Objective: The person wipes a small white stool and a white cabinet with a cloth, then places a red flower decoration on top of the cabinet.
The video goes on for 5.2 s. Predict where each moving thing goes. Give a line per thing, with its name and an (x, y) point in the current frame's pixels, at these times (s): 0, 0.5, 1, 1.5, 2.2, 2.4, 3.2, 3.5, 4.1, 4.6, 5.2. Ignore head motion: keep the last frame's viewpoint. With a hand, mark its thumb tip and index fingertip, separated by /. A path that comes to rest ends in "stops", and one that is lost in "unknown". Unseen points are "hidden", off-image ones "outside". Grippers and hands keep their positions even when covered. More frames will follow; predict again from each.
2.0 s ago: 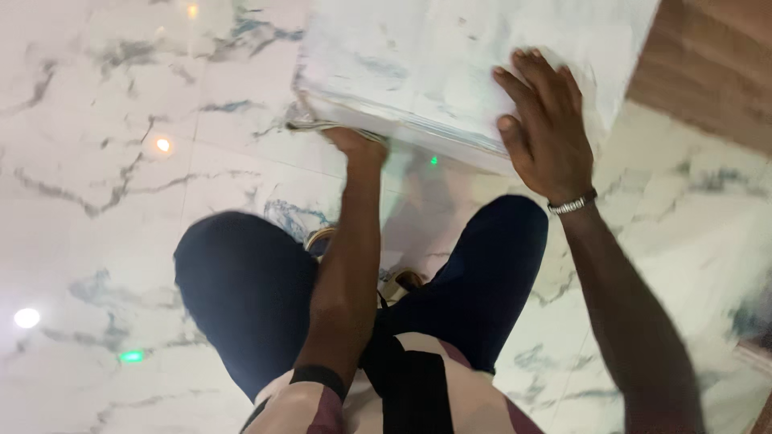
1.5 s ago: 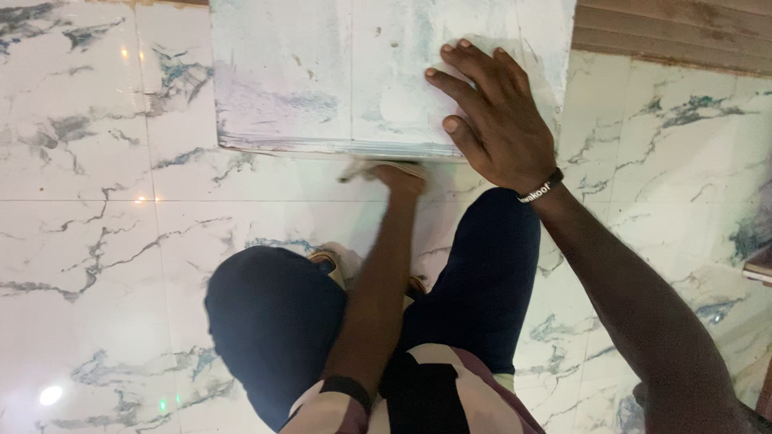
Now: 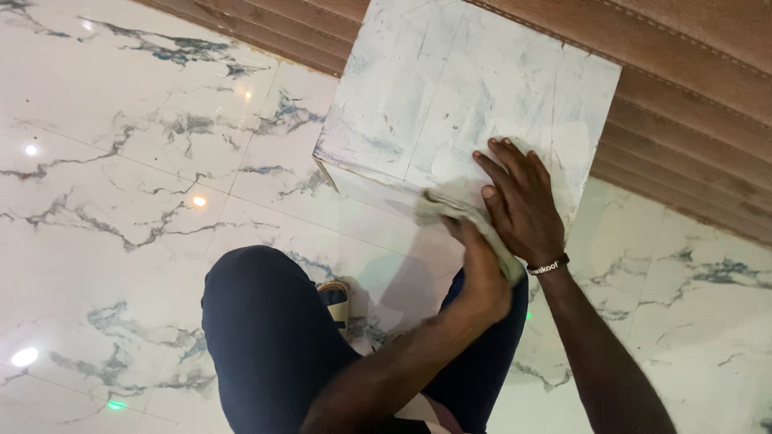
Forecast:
pale yellow checked cloth: (468, 222) (419, 217) (450, 241) (479, 193) (453, 141) (415, 96) (506, 166) (430, 126) (464, 50) (527, 136) (485, 137)
left hand: (450, 218)/(453, 204) (375, 177)/(423, 181) (470, 243)/(454, 209) (389, 173)/(390, 167) (442, 155)/(451, 109) (400, 112)/(414, 67) (504, 179)/(524, 144) (422, 145)/(439, 106) (465, 60)/(472, 18) (524, 152)/(542, 115) (473, 161)/(496, 123)
right hand: (486, 186)/(481, 154) (490, 183)/(479, 159) (500, 204)/(479, 186) (605, 152)/(588, 155) (458, 158)/(497, 113) (410, 119)/(444, 73) (510, 193)/(545, 151) (430, 152)/(464, 105) (472, 75)/(496, 33) (525, 166)/(560, 126) (480, 177)/(518, 137)

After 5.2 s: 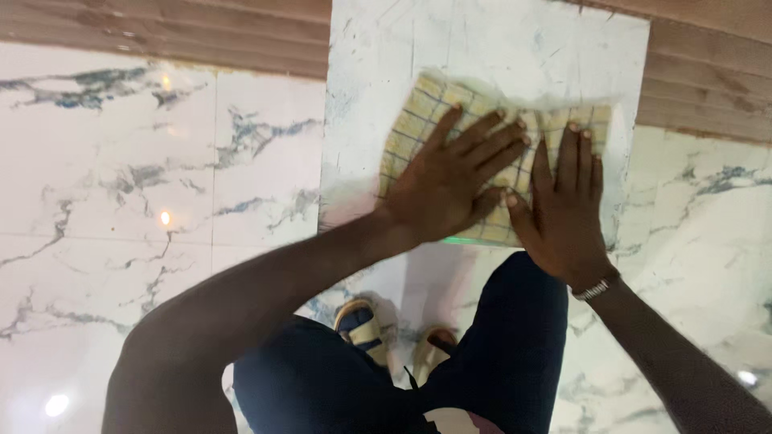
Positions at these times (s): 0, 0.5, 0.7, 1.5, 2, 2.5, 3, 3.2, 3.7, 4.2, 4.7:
pale yellow checked cloth: (507, 157) (406, 139) (399, 207) outside hidden hidden hidden hidden hidden hidden hidden
left hand: (503, 194)/(521, 143) (392, 181)/(409, 128) (389, 239)/(400, 202) outside unknown
right hand: (507, 200)/(542, 143) (410, 184)/(429, 123) (411, 236)/(417, 182) outside outside unknown

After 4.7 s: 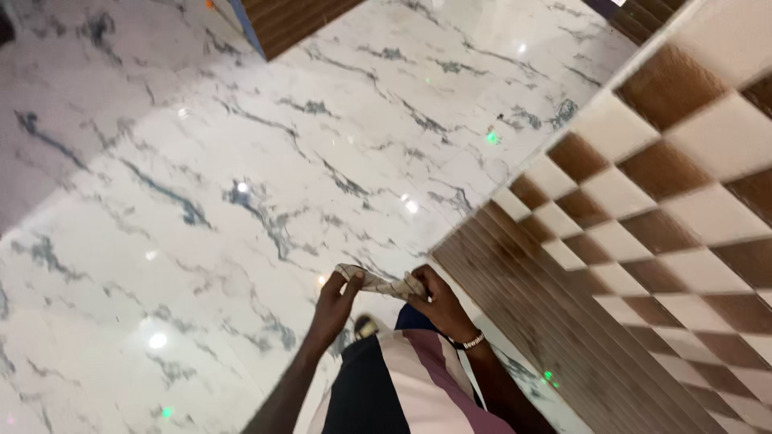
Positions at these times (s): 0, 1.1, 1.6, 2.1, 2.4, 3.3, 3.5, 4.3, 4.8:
pale yellow checked cloth: (380, 283) (389, 44) outside outside outside outside outside outside outside
left hand: (359, 275)/(362, 277) (372, 45)/(372, 63) outside outside outside outside outside outside outside
right hand: (406, 293)/(410, 278) (401, 37)/(400, 33) outside outside outside outside outside outside outside

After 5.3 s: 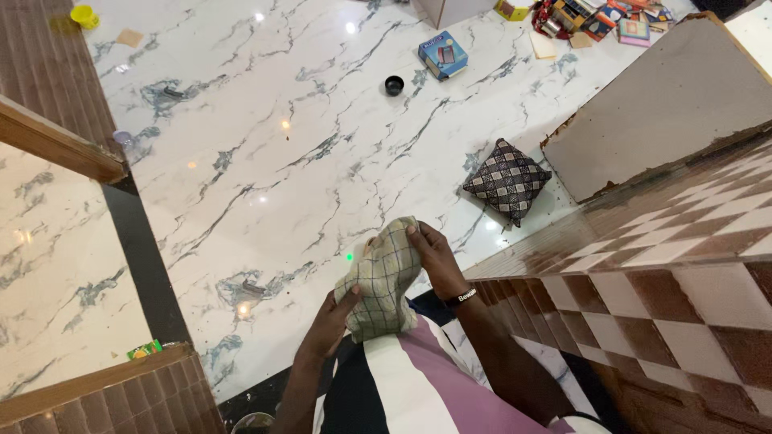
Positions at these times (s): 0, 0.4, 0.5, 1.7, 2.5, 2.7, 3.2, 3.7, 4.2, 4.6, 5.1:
pale yellow checked cloth: (381, 281) (326, 200) (327, 186) (409, 38) outside outside outside outside outside outside outside
left hand: (356, 289)/(370, 283) (304, 198)/(315, 195) (303, 179)/(309, 178) (396, 12)/(399, 24) outside outside outside outside outside outside outside
right hand: (410, 230)/(399, 235) (349, 187)/(343, 197) (349, 165)/(343, 173) (439, 44)/(430, 55) outside outside outside outside outside outside outside

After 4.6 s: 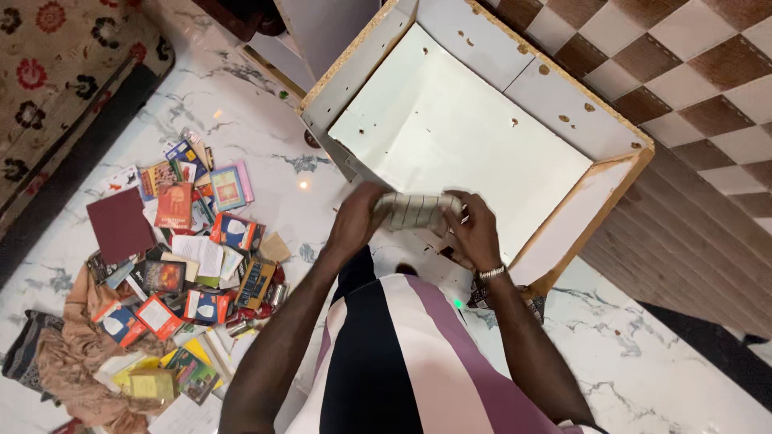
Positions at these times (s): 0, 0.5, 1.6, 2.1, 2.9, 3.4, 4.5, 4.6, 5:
pale yellow checked cloth: (419, 211) (408, 144) (527, 144) (411, 87) (519, 202) (415, 168) (409, 72) (397, 89) (427, 161)
left hand: (392, 204)/(390, 189) (368, 130)/(374, 114) (359, 49)/(376, 30) (363, 48)/(381, 34) stops
right hand: (444, 206)/(449, 190) (389, 162)/(404, 139) (509, 126)/(537, 116) (392, 81)/(413, 63) (502, 188)/(531, 183) (392, 155)/(417, 144) (391, 58)/(412, 46) (377, 76)/(396, 61) (409, 154)/(427, 141)

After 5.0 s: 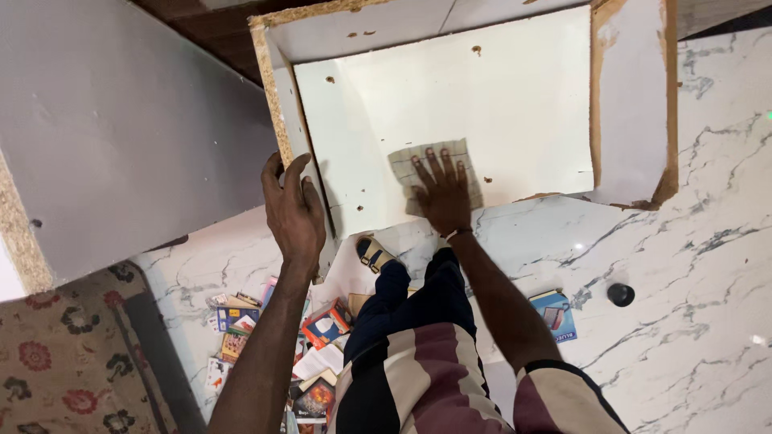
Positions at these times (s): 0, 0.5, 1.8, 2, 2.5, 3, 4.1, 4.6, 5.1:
pale yellow checked cloth: (435, 176) (479, 81) (503, 174) (431, 191) (329, 199) (305, 95) (316, 88) (518, 21) (428, 27)
left hand: (306, 184)/(307, 158) (304, 183)/(304, 161) (314, 178)/(307, 158) (312, 177)/(301, 157) (301, 209)/(293, 192) (304, 207)/(297, 193) (312, 203)/(294, 187) (318, 196)/(303, 187) (315, 196)/(296, 190)
right hand: (415, 187)/(416, 159) (447, 72)/(468, 44) (476, 176)/(488, 150) (409, 197)/(411, 172) (346, 210)/(316, 207) (311, 108)/(310, 98) (345, 69)/(318, 58) (535, 15)/(533, 8) (440, 10)/(469, 11)

